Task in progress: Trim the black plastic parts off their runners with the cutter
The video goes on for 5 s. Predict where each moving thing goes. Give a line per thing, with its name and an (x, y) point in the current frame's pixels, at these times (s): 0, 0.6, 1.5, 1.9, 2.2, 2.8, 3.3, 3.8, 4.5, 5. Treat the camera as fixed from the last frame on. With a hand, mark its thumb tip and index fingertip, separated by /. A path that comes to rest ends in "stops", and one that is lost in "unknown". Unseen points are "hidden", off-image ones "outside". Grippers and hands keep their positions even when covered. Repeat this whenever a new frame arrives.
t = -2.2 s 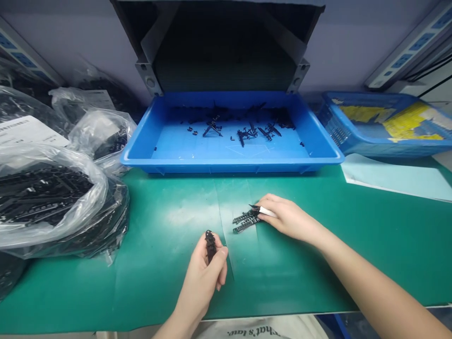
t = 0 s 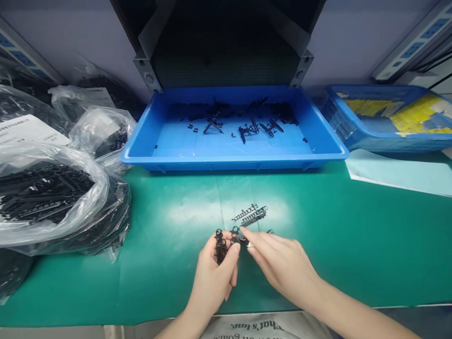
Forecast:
small white-handled cutter: (249, 244) (254, 203) (255, 233) (248, 244) (249, 246) (247, 246) (268, 210) (274, 233) (253, 246) (252, 249)
bundle of black ring-ended plastic parts: (220, 246) (210, 241) (216, 242) (218, 243) (220, 244) (220, 243) (213, 241) (214, 240) (222, 246) (224, 247)
black ring-ended plastic strip: hidden (249, 222) (235, 234) (236, 236) (237, 236) (236, 236) hidden hidden hidden hidden
black ring-ended plastic strip: hidden hidden (254, 217) (254, 217) (254, 217) (254, 217) (250, 222) (249, 252) (240, 237) (241, 237)
left hand: (238, 238)/(235, 245) (226, 235)/(225, 243) (235, 242)/(231, 234) (238, 242)/(232, 242) (239, 241)/(235, 241) (238, 239)/(232, 244) (229, 237)/(227, 239) (236, 238)/(233, 242) (241, 244)/(237, 236) (243, 241)/(239, 239)
right hand: (253, 246)/(239, 230) (256, 206)/(255, 210) (255, 236)/(240, 226) (251, 246)/(237, 233) (253, 250)/(238, 233) (250, 249)/(238, 233) (268, 212)/(261, 210) (262, 238)/(262, 245) (256, 248)/(242, 234) (256, 249)/(243, 235)

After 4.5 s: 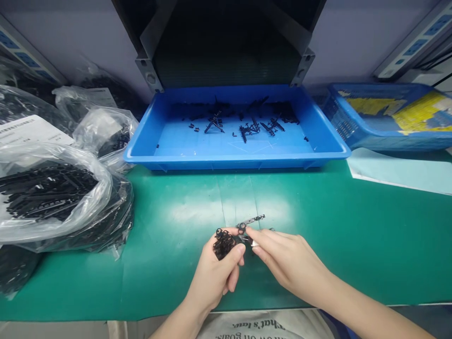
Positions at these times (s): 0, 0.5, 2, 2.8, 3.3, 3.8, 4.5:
small white-handled cutter: (254, 244) (253, 247) (263, 235) (256, 246) (263, 243) (278, 242) (270, 244)
black ring-ended plastic strip: (251, 220) (251, 220) (244, 237) (245, 236) (239, 236) hidden hidden
black ring-ended plastic strip: (270, 230) (270, 230) (270, 230) (270, 230) (266, 242) (261, 254) (246, 241)
left hand: (243, 241)/(238, 234) (245, 238)/(240, 237) (246, 239)/(241, 238) (246, 240)/(242, 253) (246, 238)/(240, 247) (244, 240)/(238, 245) (247, 243)/(252, 257)
right hand: (257, 245)/(243, 232) (257, 247)/(244, 233) (263, 237)/(248, 225) (261, 246)/(245, 233) (261, 246)/(251, 226) (268, 249)/(264, 248) (261, 250)/(249, 229)

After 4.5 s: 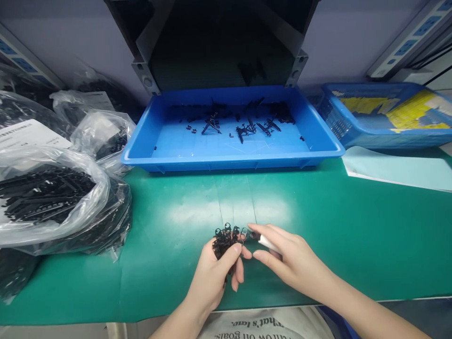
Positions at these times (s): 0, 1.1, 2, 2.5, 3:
small white-handled cutter: (266, 242) (253, 251) (253, 251) (252, 251) (249, 251)
left hand: (243, 241)/(248, 256) (246, 243)/(244, 252) (246, 245)/(243, 258) (244, 245)/(242, 259) (244, 241)/(234, 263)
right hand: (257, 248)/(245, 228) (256, 254)/(239, 237) stops

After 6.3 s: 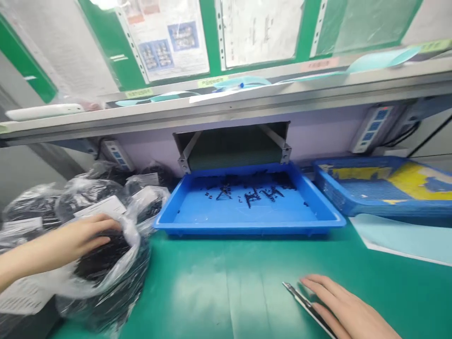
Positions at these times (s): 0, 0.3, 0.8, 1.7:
left hand: (114, 234)/(122, 232) (194, 208)/(200, 191) (259, 208)/(255, 185) unknown

